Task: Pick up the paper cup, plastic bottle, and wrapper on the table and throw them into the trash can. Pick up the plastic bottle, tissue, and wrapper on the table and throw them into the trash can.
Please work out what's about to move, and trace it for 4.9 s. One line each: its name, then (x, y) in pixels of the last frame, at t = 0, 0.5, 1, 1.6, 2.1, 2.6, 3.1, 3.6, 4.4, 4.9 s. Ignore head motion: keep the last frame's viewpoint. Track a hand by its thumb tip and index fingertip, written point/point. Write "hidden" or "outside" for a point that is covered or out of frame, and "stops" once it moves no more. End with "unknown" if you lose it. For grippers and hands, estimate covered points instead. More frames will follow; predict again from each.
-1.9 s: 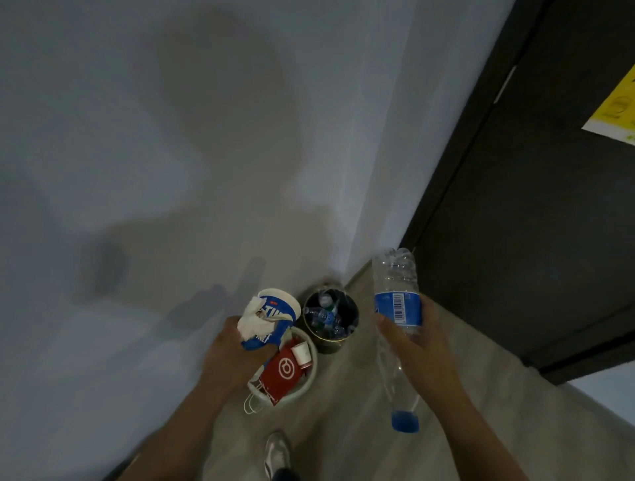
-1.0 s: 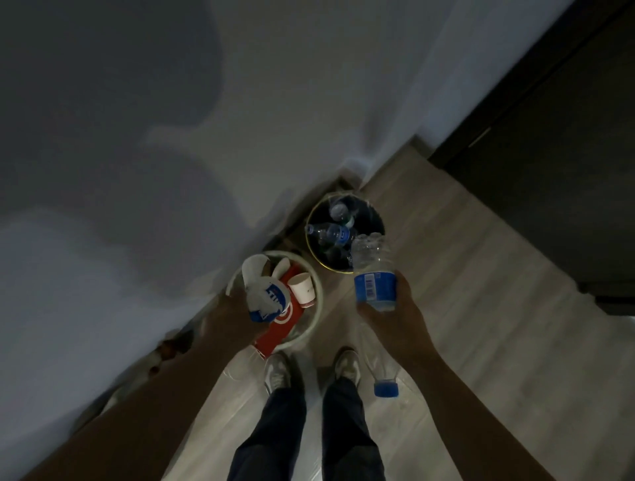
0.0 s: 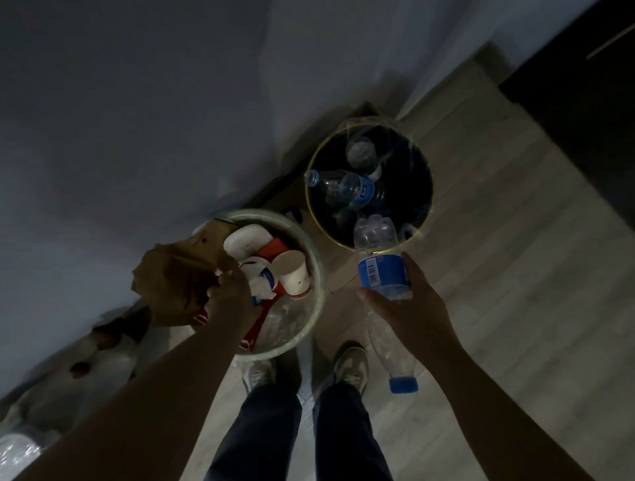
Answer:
blue and white paper cup with tissue: (257, 280) (260, 303) (265, 311) (264, 308) (261, 309) (261, 309) hidden hidden hidden hidden
plastic bottle with blue label: (387, 296) (387, 273) (405, 238) (374, 223) (388, 191) (396, 198) (396, 198) hidden hidden hidden
left hand: (264, 303)/(235, 271) (276, 320)/(243, 268) (275, 286)/(256, 263) (276, 282)/(257, 260) (267, 273)/(249, 246) (216, 250)/(197, 199) unknown
right hand: (361, 291)/(393, 251) (368, 274)/(397, 248) (388, 240)/(408, 238) (357, 208)/(381, 219) (382, 204)/(405, 199) (413, 224)/(433, 183) unknown

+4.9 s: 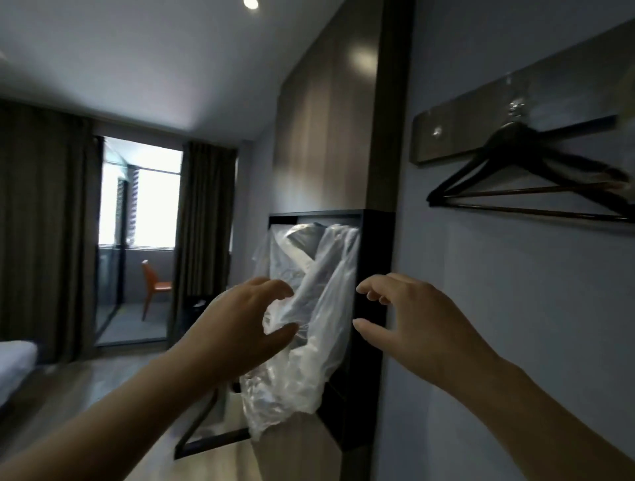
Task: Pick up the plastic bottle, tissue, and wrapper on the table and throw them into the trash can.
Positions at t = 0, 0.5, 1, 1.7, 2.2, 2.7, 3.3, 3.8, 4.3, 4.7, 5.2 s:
left hand: (303, 329)/(301, 291) (125, 335)/(129, 303) (168, 296)/(167, 279) (131, 277)/(131, 267) (131, 273)/(132, 267) (135, 266)/(135, 261) (138, 266)/(141, 262) (163, 263)/(165, 260) (171, 266)/(174, 263) (181, 267)/(185, 266) (199, 269)/(203, 268)
right hand: (350, 320)/(350, 286) (188, 318)/(193, 294) (207, 285)/(210, 271) (156, 276)/(158, 266) (149, 275)/(152, 268) (149, 268)/(151, 264) (151, 268)/(155, 265) (174, 266)/(177, 264) (182, 269)/(186, 268) (189, 272)/(193, 271) (206, 273)/(208, 273)

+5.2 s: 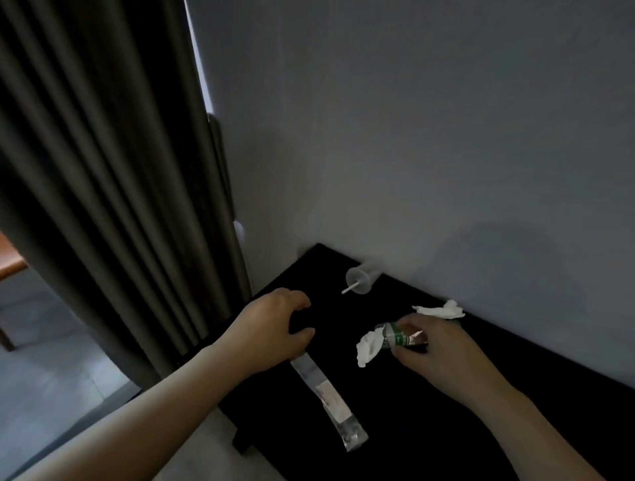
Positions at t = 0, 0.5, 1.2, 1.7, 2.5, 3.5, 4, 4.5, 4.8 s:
plastic bottle with green label: (405, 335) (405, 335) (405, 335) (405, 335) (405, 335) (432, 373) (453, 397) (453, 392) (451, 391)
long clear plastic wrapper: (329, 401) (329, 401) (329, 401) (329, 398) (327, 339) (366, 335) (386, 324) (394, 321) (417, 284)
crumpled white tissue: (370, 346) (370, 346) (370, 346) (370, 346) (370, 346) (383, 352) (389, 357) (384, 339) (413, 300)
left hand: (316, 328)/(314, 302) (317, 300)/(324, 284) (316, 369)/(328, 354) (323, 401)/(336, 384) (324, 346)/(317, 336) (369, 347)/(362, 331) (388, 361)/(383, 323) (383, 335)/(385, 327) (409, 300)/(410, 289)
right hand: (393, 350)/(391, 332) (378, 333)/(383, 319) (374, 381)/(384, 374) (383, 390)/(392, 383) (390, 356)/(400, 346) (414, 352)/(446, 344) (435, 372)/(471, 354) stops

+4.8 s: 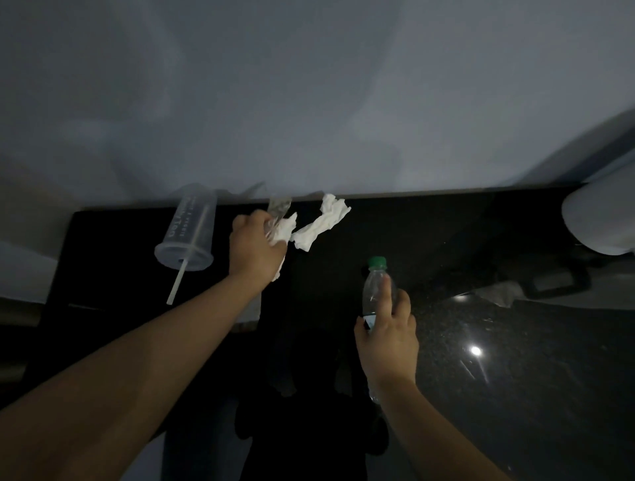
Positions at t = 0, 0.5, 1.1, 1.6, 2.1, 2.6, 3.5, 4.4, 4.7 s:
plastic bottle with green label: (377, 315) (376, 314) (374, 313) (334, 293) (335, 294) (336, 303) hidden hidden hidden
long clear plastic wrapper: (276, 212) (252, 258) (220, 318) (134, 301) (137, 307) (164, 342) hidden hidden hidden
crumpled white tissue: (283, 234) (324, 225) (271, 237) (178, 210) (185, 246) (210, 289) hidden hidden hidden
twisted white tissue: (321, 222) (332, 210) (279, 215) (182, 180) (196, 216) (222, 245) hidden hidden hidden
clear plastic cup with straw: (189, 233) (189, 233) (189, 233) (180, 226) (170, 219) (194, 258) hidden hidden hidden
left hand: (278, 243)/(269, 223) (323, 242)/(307, 216) (271, 248)/(257, 230) (184, 217)/(161, 202) (189, 249)/(147, 220) (213, 280)/(185, 265) unknown
right hand: (357, 318)/(386, 276) (357, 318)/(387, 275) (357, 317)/(386, 273) (318, 299)/(339, 252) (317, 301)/(336, 253) (315, 296)/(340, 246) unknown

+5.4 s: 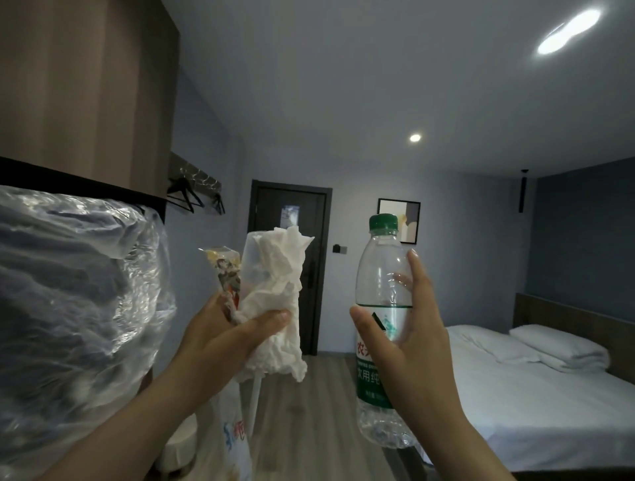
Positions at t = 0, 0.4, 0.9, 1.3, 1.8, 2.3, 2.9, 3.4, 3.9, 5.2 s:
plastic bottle with green label: (386, 330) (381, 300) (341, 284) (323, 281) (303, 275) (276, 268) (269, 267) (259, 271) (248, 279) (233, 322)
long clear plastic wrapper: (230, 392) (309, 331) (293, 310) (284, 301) (275, 290) (251, 282) (247, 277) (239, 281) (229, 288) (220, 343)
crumpled white tissue: (273, 342) (327, 307) (304, 294) (293, 290) (281, 282) (256, 276) (252, 273) (242, 277) (232, 285) (217, 341)
twisted white tissue: (285, 258) (330, 260) (304, 264) (294, 267) (281, 266) (257, 262) (253, 262) (242, 269) (231, 278) (213, 339)
clear plastic cup with straw: (255, 273) (314, 269) (294, 270) (285, 270) (275, 267) (251, 263) (248, 263) (239, 271) (227, 280) (211, 341)
left hand: (285, 316)/(279, 298) (334, 290)/(326, 281) (309, 283)/(298, 277) (296, 281)/(288, 278) (285, 276)/(277, 275) (259, 270)/(254, 271) (254, 268)/(250, 269) (244, 273)/(240, 274) (233, 281)/(228, 283) (218, 339)/(206, 343)
right hand: (353, 308)/(414, 248) (362, 290)/(393, 256) (329, 280)/(348, 256) (313, 278)/(327, 260) (296, 272)/(307, 259) (271, 267)/(280, 256) (265, 266)/(272, 257) (255, 270)/(260, 263) (244, 278)/(248, 272) (229, 322)/(229, 320)

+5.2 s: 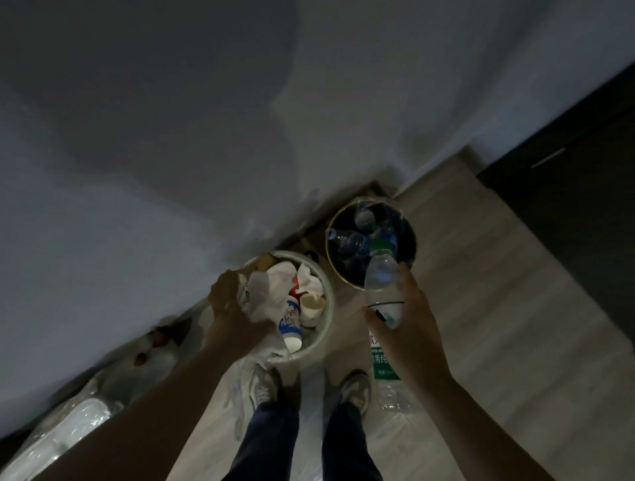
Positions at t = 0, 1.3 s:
plastic bottle with green label: (387, 322) (357, 308)
long clear plastic wrapper: (238, 382) (249, 344)
crumpled white tissue: (270, 322) (290, 306)
twisted white tissue: (278, 283) (300, 280)
clear plastic cup with straw: (257, 296) (279, 280)
left hand: (276, 319)/(240, 285) (292, 301)/(258, 272)
right hand: (361, 309)/(397, 260) (341, 299)/(369, 265)

